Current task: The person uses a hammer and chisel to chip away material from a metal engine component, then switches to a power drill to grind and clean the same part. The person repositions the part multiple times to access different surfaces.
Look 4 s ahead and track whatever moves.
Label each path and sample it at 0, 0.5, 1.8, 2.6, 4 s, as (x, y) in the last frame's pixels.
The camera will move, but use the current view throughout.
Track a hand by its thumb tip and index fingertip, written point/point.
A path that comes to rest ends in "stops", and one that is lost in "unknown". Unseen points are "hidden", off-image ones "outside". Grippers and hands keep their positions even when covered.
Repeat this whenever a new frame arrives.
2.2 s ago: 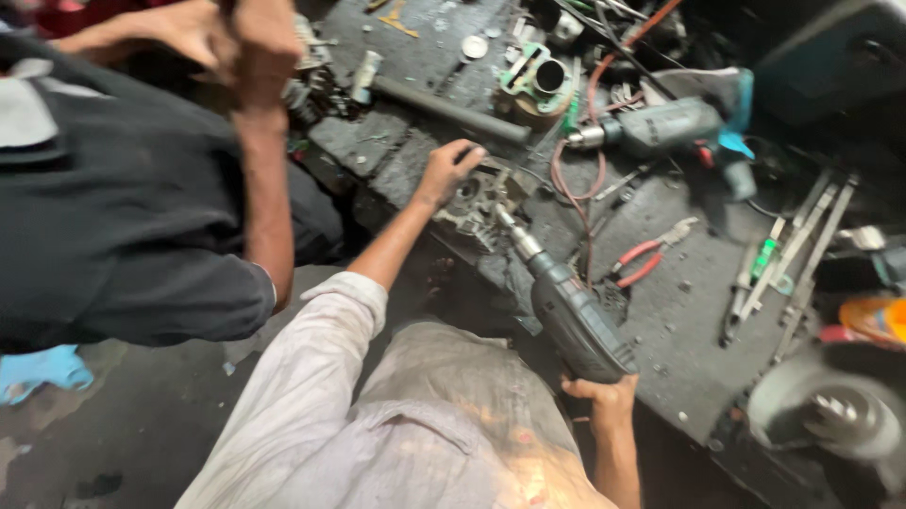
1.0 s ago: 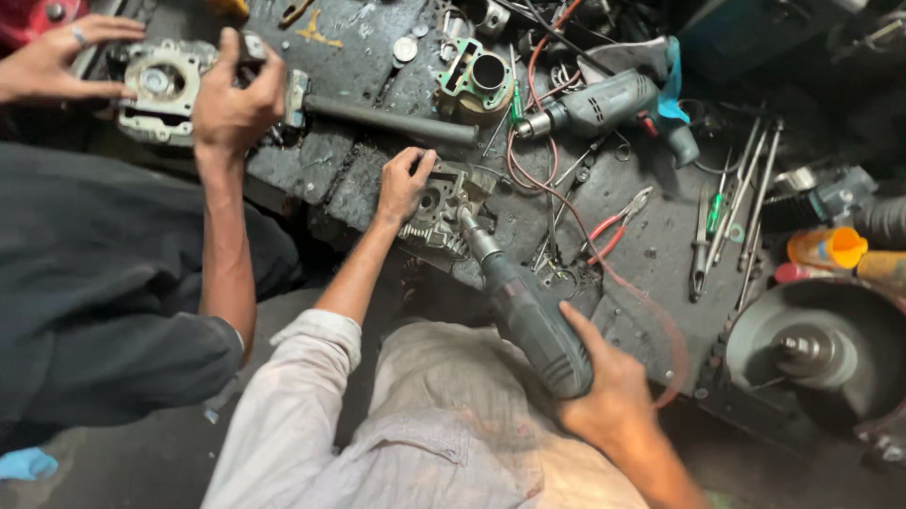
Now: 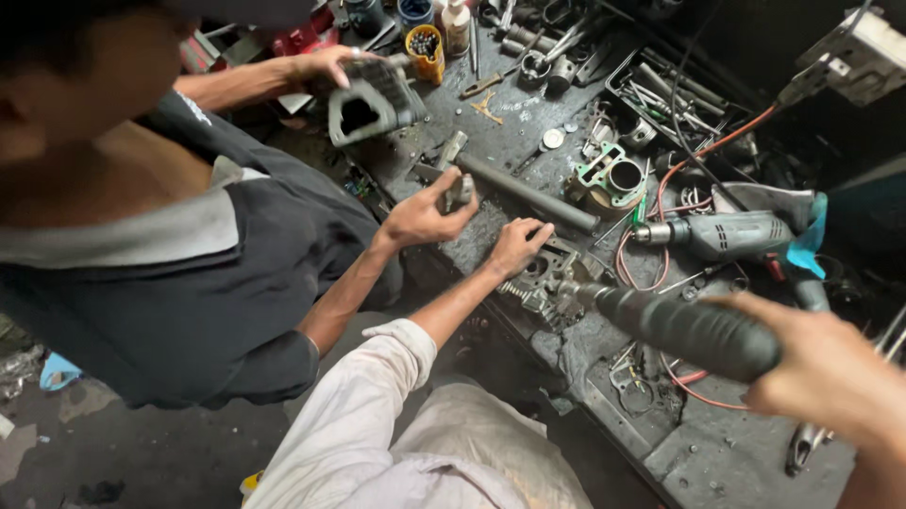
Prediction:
dark grey corded power drill with grinding bit: (679, 329) (605, 430) (705, 440) (622, 341) (681, 475)
left hand: (556, 224)/(550, 228) (542, 227)/(536, 228) (536, 243)/(534, 247) (536, 246)/(535, 249) (524, 300)/(496, 287)
right hand: (767, 404)/(717, 310) (596, 497)/(639, 426) outside/(752, 446) (710, 418)/(643, 319) outside

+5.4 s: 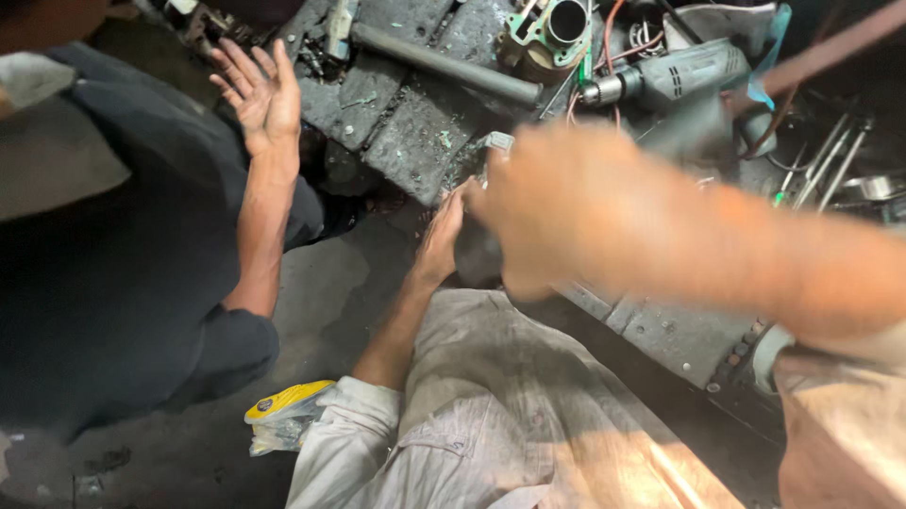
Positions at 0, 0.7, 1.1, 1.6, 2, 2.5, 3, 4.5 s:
dark grey corded power drill with grinding bit: (488, 247) (653, 310) (656, 333) (621, 317) (655, 303) (660, 294) (597, 328) (573, 307)
small finned aluminium cylinder head: (491, 163) (508, 190) (501, 181) (515, 174) (517, 192) (533, 181) (534, 191) (494, 183)
left hand: (488, 224)/(478, 182) (501, 227)/(464, 192) (492, 133)/(480, 133) (524, 97)/(514, 100) (507, 114)/(517, 112) (533, 124)/(539, 125) (525, 117)/(531, 131) (491, 134)/(459, 143)
right hand: (540, 258)/(546, 222) (660, 397)/(664, 346) (658, 422)/(664, 368) (636, 403)/(651, 325) (694, 396)/(706, 306) (703, 363)/(690, 264) (656, 430)/(630, 305) (592, 382)/(600, 305)

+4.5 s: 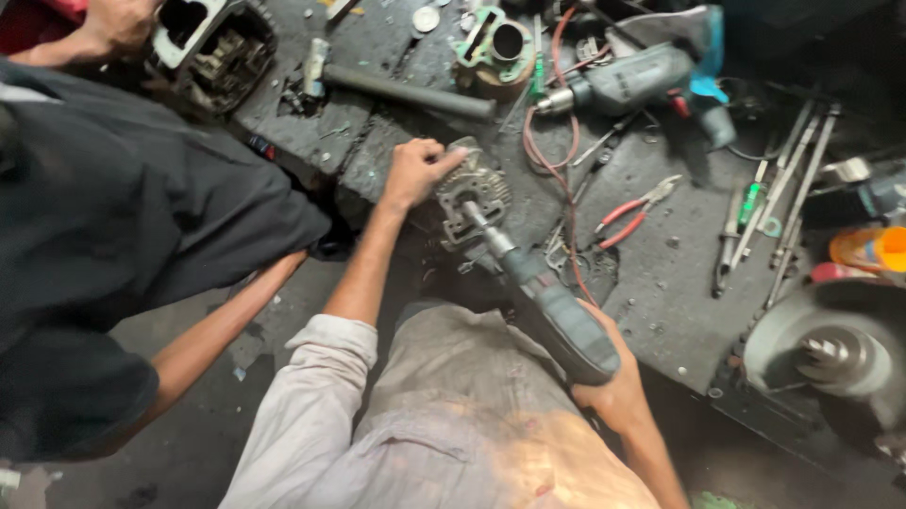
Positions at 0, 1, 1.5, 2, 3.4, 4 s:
dark grey corded power drill with grinding bit: (552, 311) (572, 327) (556, 321) (562, 314) (571, 311) (577, 313)
right hand: (576, 387)/(579, 308) (591, 413)/(583, 387) (572, 403)/(575, 333) (582, 399)/(572, 369) (597, 393)/(593, 308) (602, 394)/(596, 317)

